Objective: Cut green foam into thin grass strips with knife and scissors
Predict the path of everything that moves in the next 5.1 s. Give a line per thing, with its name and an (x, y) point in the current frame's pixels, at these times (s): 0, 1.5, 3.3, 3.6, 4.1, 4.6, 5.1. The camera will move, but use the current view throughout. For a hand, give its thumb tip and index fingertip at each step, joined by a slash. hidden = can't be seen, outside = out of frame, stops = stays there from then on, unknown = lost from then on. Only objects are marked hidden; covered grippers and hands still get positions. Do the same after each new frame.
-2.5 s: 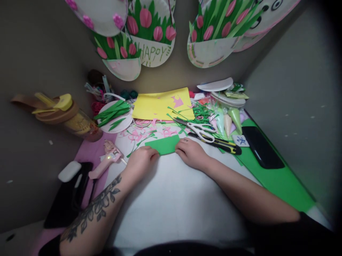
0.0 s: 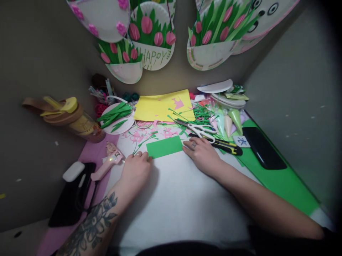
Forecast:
green rectangular foam piece: (165, 147) (164, 146) (164, 148) (164, 146) (164, 148) (165, 148) (172, 145)
left hand: (148, 163)/(148, 164) (160, 153)/(158, 157) (149, 165)/(151, 165) (156, 164)/(161, 155) (146, 166)/(148, 160) (144, 157)/(146, 154) (167, 151)/(167, 153)
right hand: (186, 151)/(183, 149) (176, 149)/(177, 152) (183, 152)/(179, 150) (173, 158)/(164, 153) (186, 154)/(179, 147) (207, 147)/(202, 145) (210, 144)/(207, 132)

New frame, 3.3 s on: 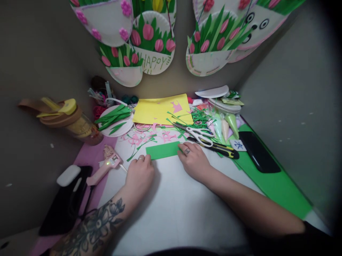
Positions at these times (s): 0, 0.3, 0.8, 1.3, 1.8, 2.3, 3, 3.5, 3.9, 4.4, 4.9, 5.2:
green rectangular foam piece: (163, 151) (163, 149) (163, 151) (164, 151) (171, 148) (168, 145) (164, 146) (165, 146) (170, 149) stops
black and yellow utility knife: (217, 149) (217, 149) (217, 149) (217, 149) (219, 147) (209, 149) (208, 148) (208, 153) (208, 150) (207, 149) (206, 151) (198, 158)
left hand: (148, 168)/(149, 169) (155, 167)/(159, 158) (145, 169)/(147, 164) (143, 160)/(145, 157) (166, 154)/(166, 157) (164, 151)/(168, 152) (172, 153)/(178, 152) (173, 153)/(178, 152) (166, 154)/(170, 149) (164, 159)/(174, 158) stops
right hand: (182, 155)/(178, 153) (172, 161)/(163, 156) (185, 157)/(178, 151) (206, 151)/(201, 148) (208, 148)/(205, 136) (204, 151)/(192, 144) (202, 153)/(189, 147) (201, 156)/(187, 149) (201, 154)/(188, 149) (201, 153)/(187, 148) (200, 156)/(187, 150) (195, 163)/(180, 159)

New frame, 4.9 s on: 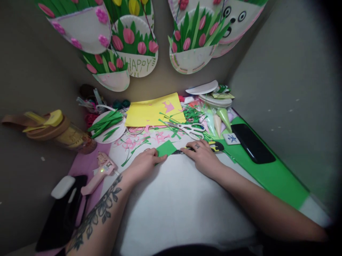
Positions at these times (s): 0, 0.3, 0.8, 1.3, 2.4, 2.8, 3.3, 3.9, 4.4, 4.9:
green rectangular foam piece: (163, 150) (163, 150) (162, 151) (161, 151) (160, 154) (160, 155) (159, 156) (159, 155) stops
black and yellow utility knife: (198, 149) (190, 156) (200, 144) (195, 151) (190, 159) (187, 162) (178, 168) (199, 147) (203, 146) (203, 146)
left hand: (162, 160)/(168, 159) (159, 160)/(167, 159) (153, 162)/(165, 157) (159, 162)/(167, 160) unknown
right hand: (194, 154)/(181, 149) (190, 162)/(175, 159) (197, 150)/(183, 144) (190, 157)/(177, 151) (184, 165)/(171, 158) (180, 168)/(168, 161) (166, 176)/(156, 168) (197, 152)/(183, 142) (177, 161)/(175, 161) (187, 147)/(191, 153)

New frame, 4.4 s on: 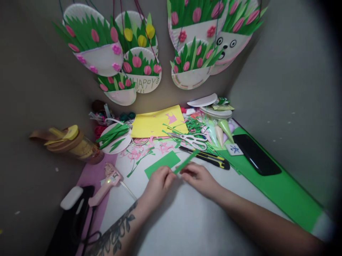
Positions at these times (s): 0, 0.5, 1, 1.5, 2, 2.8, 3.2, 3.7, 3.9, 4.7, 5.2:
thin green foam strip: (185, 163) (187, 168) (185, 168) (162, 170) (155, 167) (146, 153) (144, 129) (138, 132) (140, 131) (140, 131) (139, 128)
white-handled scissors: (190, 139) (190, 139) (190, 139) (190, 139) (190, 139) (194, 138) (184, 139) (177, 155) stops
left hand: (172, 172)/(170, 179) (180, 181)/(172, 188) (175, 178)/(172, 185) (176, 173)/(176, 172) (171, 169)/(170, 175) (162, 152)/(160, 158) (159, 130)/(156, 134) (155, 131)/(154, 135) (157, 132)/(156, 135) (158, 134)/(157, 135) (158, 132)/(156, 139)
right hand: (182, 173)/(179, 172) (190, 158)/(195, 164) (196, 156)/(198, 158) (178, 175)/(182, 175) (186, 170)/(189, 175) (198, 141)/(201, 142) (184, 162)/(179, 152) (177, 175)/(178, 168) unknown

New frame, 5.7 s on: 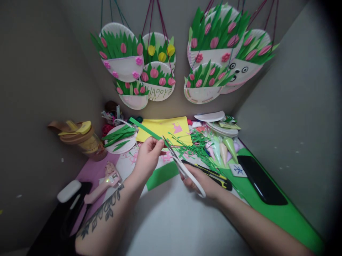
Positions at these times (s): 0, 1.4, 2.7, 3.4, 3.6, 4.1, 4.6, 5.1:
thin green foam strip: (150, 132) (156, 132) (161, 136) (161, 137) (160, 138) (164, 141) (164, 142) (167, 146)

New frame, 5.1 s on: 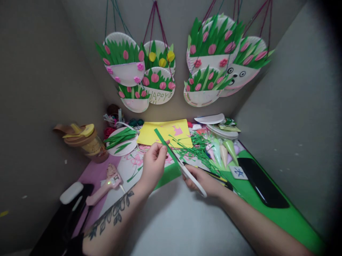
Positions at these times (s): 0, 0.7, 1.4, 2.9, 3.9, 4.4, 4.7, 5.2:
thin green foam strip: (168, 148) (169, 149) (170, 153) (172, 157) (172, 159) (174, 162) (173, 162) (173, 165)

